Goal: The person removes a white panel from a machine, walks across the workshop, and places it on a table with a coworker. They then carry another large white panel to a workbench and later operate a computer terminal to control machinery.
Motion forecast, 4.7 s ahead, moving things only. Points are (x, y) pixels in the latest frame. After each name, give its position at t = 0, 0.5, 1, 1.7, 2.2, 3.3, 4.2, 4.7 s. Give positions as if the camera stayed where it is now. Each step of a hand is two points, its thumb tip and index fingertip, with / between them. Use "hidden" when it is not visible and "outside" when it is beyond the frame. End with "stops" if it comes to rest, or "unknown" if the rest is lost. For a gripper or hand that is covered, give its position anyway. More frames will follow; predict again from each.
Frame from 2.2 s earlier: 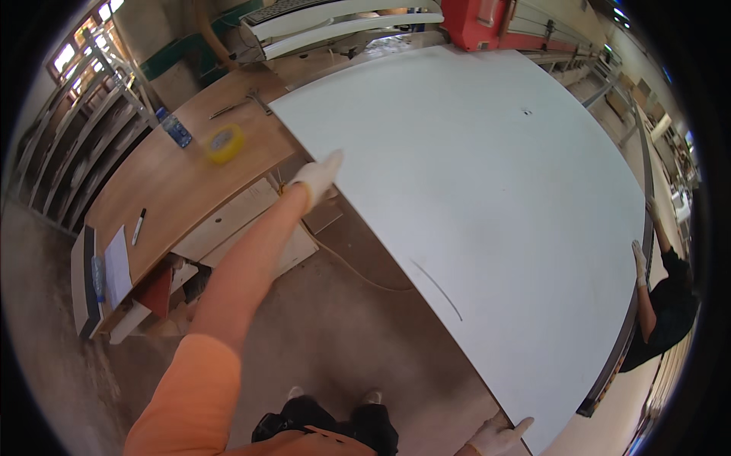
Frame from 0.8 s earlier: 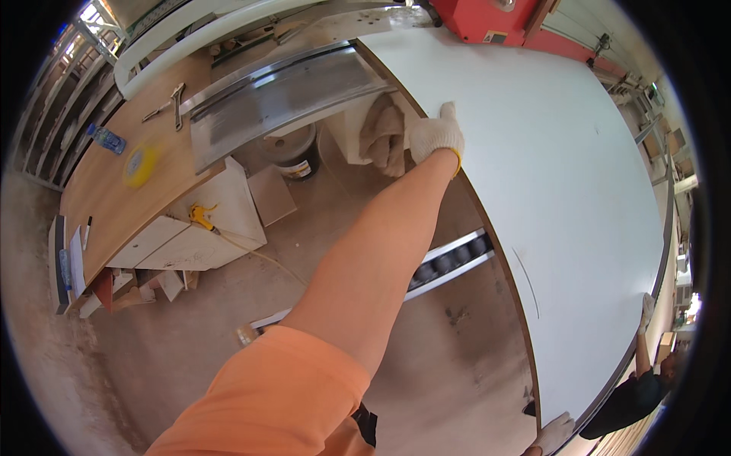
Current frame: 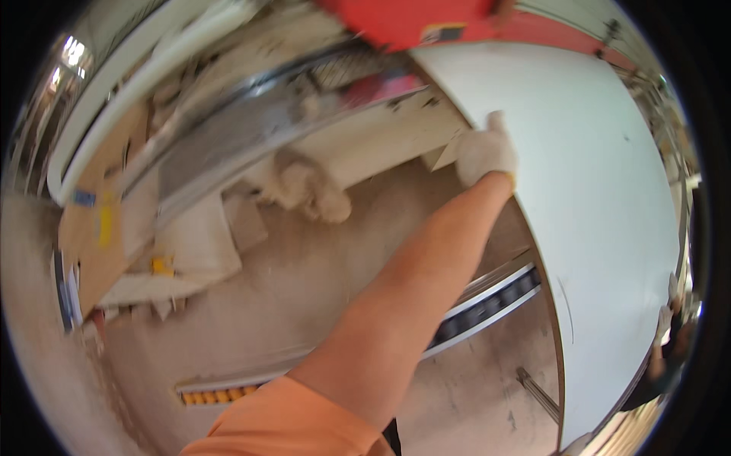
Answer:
large white panel: (596, 205) (616, 199) (639, 189) (620, 88) stops
left hand: (491, 117)/(483, 151) (537, 103)/(516, 121) (553, 88)/(531, 100) (620, 186)/(607, 199) outside outside outside outside
right hand: (595, 430)/(587, 434) (607, 401)/(595, 407) (632, 367)/(622, 380) (572, 450)/outside outside outside outside outside

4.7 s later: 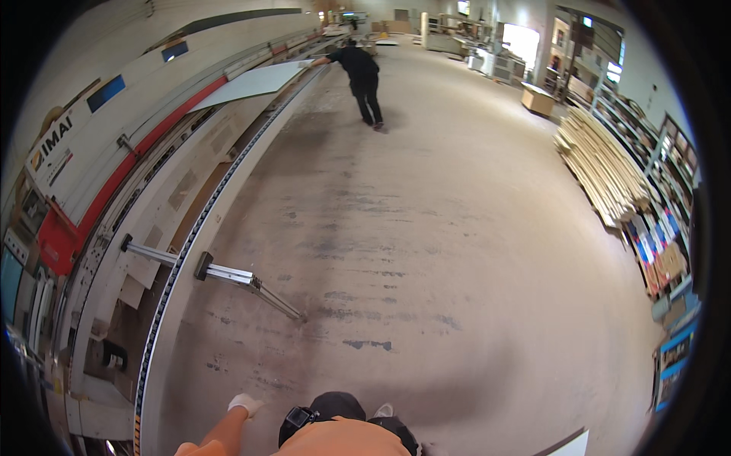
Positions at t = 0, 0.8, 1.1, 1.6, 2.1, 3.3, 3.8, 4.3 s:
left hand: (265, 404)/(254, 413) (345, 210)/(338, 225) (353, 212)/(350, 224) (350, 166)/(348, 175) (355, 111)/(352, 118) (327, 66)/(325, 68) (344, 66)/(342, 69) (354, 82)/(353, 84)
right hand: (417, 441)/(420, 442) (455, 294)/(458, 299) (460, 237)/(463, 237) (431, 162)/(433, 165) (414, 152)/(414, 155) (385, 103)/(385, 104) (383, 76)/(383, 78) (407, 90)/(407, 91)

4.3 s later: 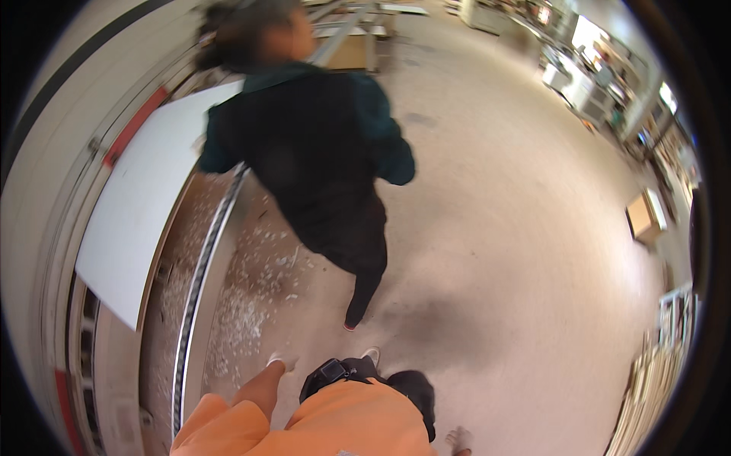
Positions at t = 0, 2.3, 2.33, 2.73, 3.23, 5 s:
left hand: (297, 361)/(294, 361) (434, 108)/(434, 113) (432, 102)/(432, 108) (448, 53)/(447, 58) (433, 64)/(432, 66) (418, 34)/(416, 35)
right hand: (457, 425)/(453, 427) (486, 95)/(486, 98) (488, 102)/(489, 103) (492, 94)/(492, 99) (486, 72)/(486, 74) (449, 34)/(451, 36)

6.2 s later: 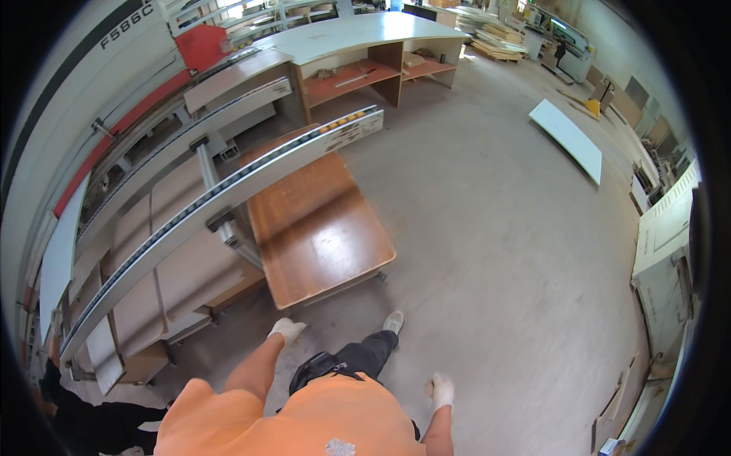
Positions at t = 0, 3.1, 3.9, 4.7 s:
left hand: (306, 328)/(297, 337) (397, 77)/(404, 84) (389, 50)/(391, 55) (380, 43)/(380, 41)
right hand: (434, 375)/(430, 377) outside (384, 31)/(381, 30) (374, 28)/(371, 27)

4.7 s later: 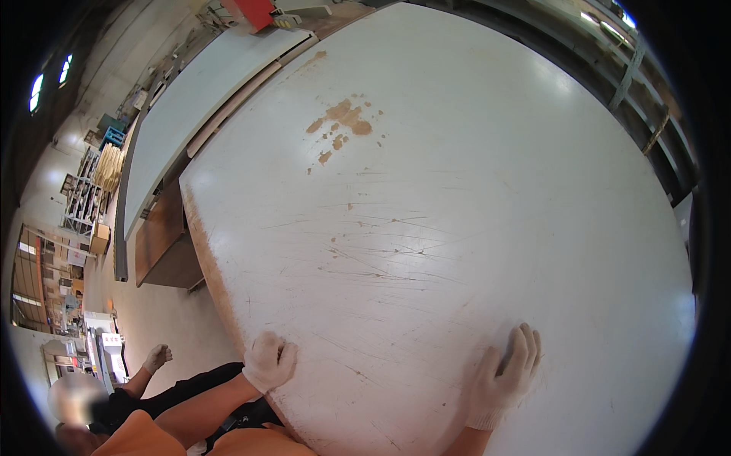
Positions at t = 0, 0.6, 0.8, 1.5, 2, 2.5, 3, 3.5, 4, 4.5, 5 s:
large white panel: (188, 97) (188, 97) (188, 97) (188, 97) (188, 97) (188, 97) (188, 97) (188, 97) (221, 279) (241, 319) (231, 353)
left hand: (292, 348)/(282, 350) (301, 352)/(293, 354) (305, 351)/(291, 356) (300, 352)/(287, 354) (288, 384)/(279, 391) (251, 408)/(263, 422) (231, 373)/(247, 376) (219, 365)/(227, 363) (231, 365)/(241, 364) (246, 379)/(263, 382) (263, 386)/(270, 389)
right hand: (505, 352)/(518, 332) (520, 315)/(535, 298) (472, 191)/(482, 168) (436, 104)/(441, 89) (489, 175)/(493, 156) (469, 331)/(475, 309) outside outside (492, 444)/(507, 434) (474, 444)/(490, 431) outside

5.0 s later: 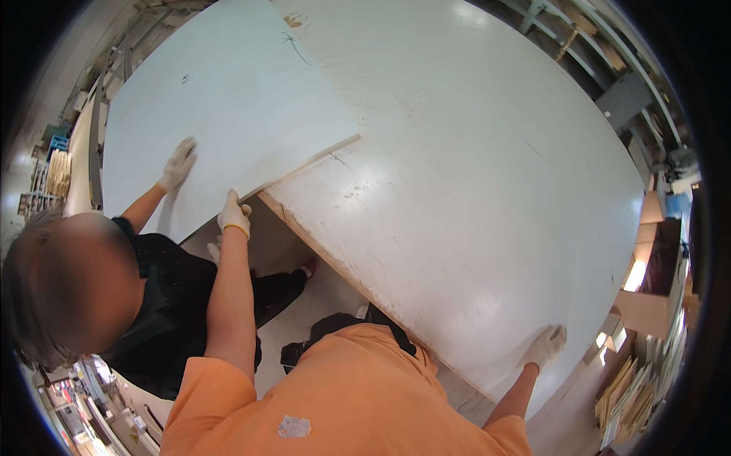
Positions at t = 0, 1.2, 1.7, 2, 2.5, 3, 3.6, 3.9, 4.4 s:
large white panel: (223, 103) (183, 158) (167, 136) (172, 152) (215, 236) (278, 303) (437, 352) (434, 322) (497, 281)
left hand: (231, 189)/(237, 198) (252, 277)/(265, 288) (197, 229)/(211, 225) (218, 262)/(230, 259) (258, 326)/(269, 324) (334, 378)/(343, 376) (343, 388)/(350, 383) (307, 385)/(326, 375) (363, 367)/(378, 362)
right hand: (550, 325)/(558, 324) (530, 353)/(556, 347) (371, 165)/(402, 147) (397, 155)/(428, 145) (467, 222)/(488, 213) (531, 289)/(546, 280) (545, 315)/(555, 301) (540, 305)/(552, 286) (563, 278)/(575, 259)

